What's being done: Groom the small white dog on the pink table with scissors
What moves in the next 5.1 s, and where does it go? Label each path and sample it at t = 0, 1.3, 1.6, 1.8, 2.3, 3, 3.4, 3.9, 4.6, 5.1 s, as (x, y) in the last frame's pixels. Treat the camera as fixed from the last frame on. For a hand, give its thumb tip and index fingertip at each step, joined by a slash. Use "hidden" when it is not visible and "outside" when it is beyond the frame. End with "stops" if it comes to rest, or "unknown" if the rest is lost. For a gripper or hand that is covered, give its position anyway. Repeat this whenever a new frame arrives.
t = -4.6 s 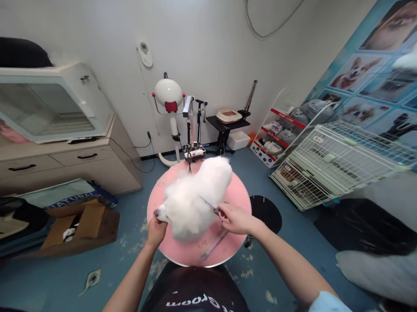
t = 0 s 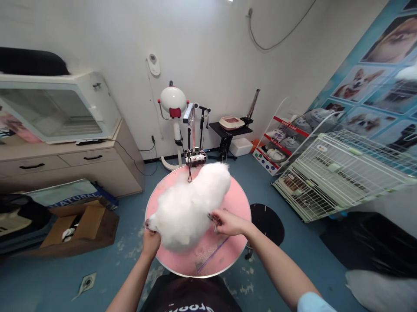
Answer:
metal grooming scissors: (212, 219) (210, 243) (203, 249) (197, 250) (179, 253) (175, 241) (181, 244) (190, 249) (195, 240) (195, 233)
small fluffy white dog: (190, 206) hidden (191, 206) (193, 204) (195, 199) (190, 203) (192, 202) (197, 201) (196, 195) (194, 193)
right hand: (221, 232)/(218, 224) (209, 251)/(208, 243) (200, 255)/(201, 247) (194, 258)/(196, 249) (175, 257)/(183, 247) (164, 243)/(175, 236) (173, 247)/(183, 235) (184, 250)/(190, 239) (191, 248)/(194, 238) (196, 240)/(197, 229)

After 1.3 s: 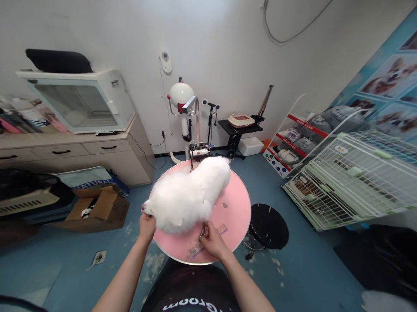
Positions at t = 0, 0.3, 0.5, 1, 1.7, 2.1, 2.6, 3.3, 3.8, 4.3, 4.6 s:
metal grooming scissors: (203, 230) (196, 235) (189, 235) (172, 235) (169, 224) (174, 226) (182, 232) (187, 225) (188, 218) (194, 217) (170, 224)
small fluffy white dog: hidden (188, 194) (189, 192) (190, 186) (184, 188) (186, 188) (191, 188) (191, 182) stops
right hand: (201, 238)/(201, 230) (192, 240)/(194, 233) (186, 242)/(189, 234) (168, 238)/(177, 231) (159, 224)/(170, 220) (166, 228)/(178, 220) (176, 232)/(183, 223) (184, 232)/(187, 223) (188, 225)/(190, 215) (185, 220)/(191, 213) (159, 225)/(168, 220)

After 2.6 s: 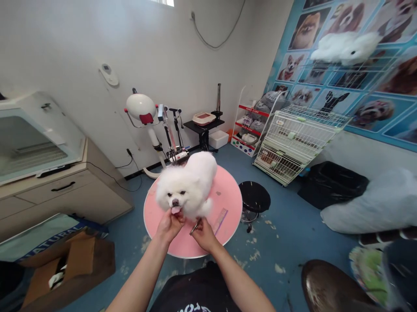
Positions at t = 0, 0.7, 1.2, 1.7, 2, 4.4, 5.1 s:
metal grooming scissors: (195, 225) (197, 218) (196, 211) (200, 209) (181, 226) (193, 209) (204, 202)
left hand: (178, 206)/(176, 205) (175, 204)/(173, 205) (171, 197)/(169, 197) (173, 191)/(171, 191) (175, 198)/(172, 198) (184, 190)/(180, 191) (183, 189)/(180, 190)
right hand: (190, 228)/(193, 218) (196, 225)/(196, 217) (198, 217)/(197, 208) (194, 215)/(196, 207) (172, 230)/(177, 223) (192, 214)/(195, 206) (200, 209)/(200, 200)

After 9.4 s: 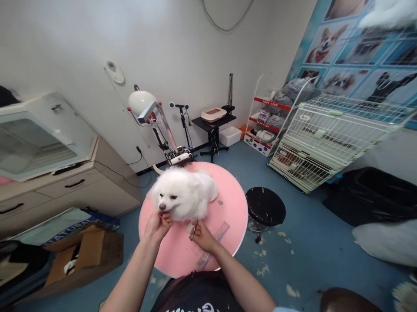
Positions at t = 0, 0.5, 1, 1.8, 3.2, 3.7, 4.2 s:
metal grooming scissors: (194, 228) (197, 223) (199, 219) (191, 221) (168, 223) (176, 224) (185, 225)
left hand: (167, 207)/(163, 207) (166, 206)/(162, 207) (167, 203)/(162, 205) (167, 200)/(161, 202) (164, 196)/(161, 192) (165, 199)/(161, 195) (166, 200)/(160, 199)
right hand: (188, 236)/(191, 224) (192, 233)/(193, 221) (195, 231)/(196, 218) (184, 231)/(188, 221) (161, 224)/(169, 217) unknown

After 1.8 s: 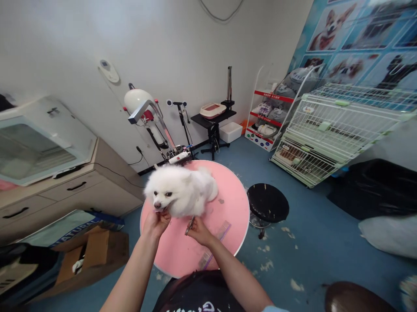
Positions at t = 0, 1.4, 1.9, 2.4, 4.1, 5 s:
metal grooming scissors: (191, 223) (168, 224) (176, 225) (185, 227) (206, 207) (203, 211)
left hand: (165, 203)/(159, 205) (162, 199)/(158, 195) (163, 202)/(159, 198) (164, 203)/(157, 202) (166, 203)/(159, 204) (165, 204)/(160, 204)
right hand: (184, 233)/(189, 222) (161, 227)/(169, 219) unknown

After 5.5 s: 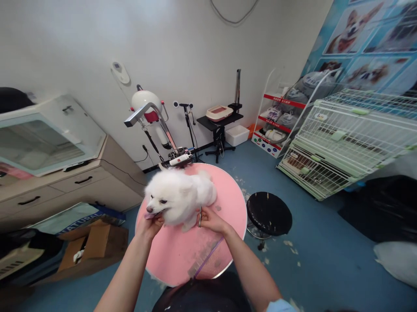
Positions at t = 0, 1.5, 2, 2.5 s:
metal grooming scissors: (200, 214) (187, 229) (176, 227) hidden
left hand: (158, 211)/(151, 209) (160, 202)/(153, 206) (163, 204)/(157, 205) (162, 205)/(157, 206)
right hand: (195, 227)/(193, 214) (179, 237)/(185, 226) (170, 235)/(178, 224) unknown

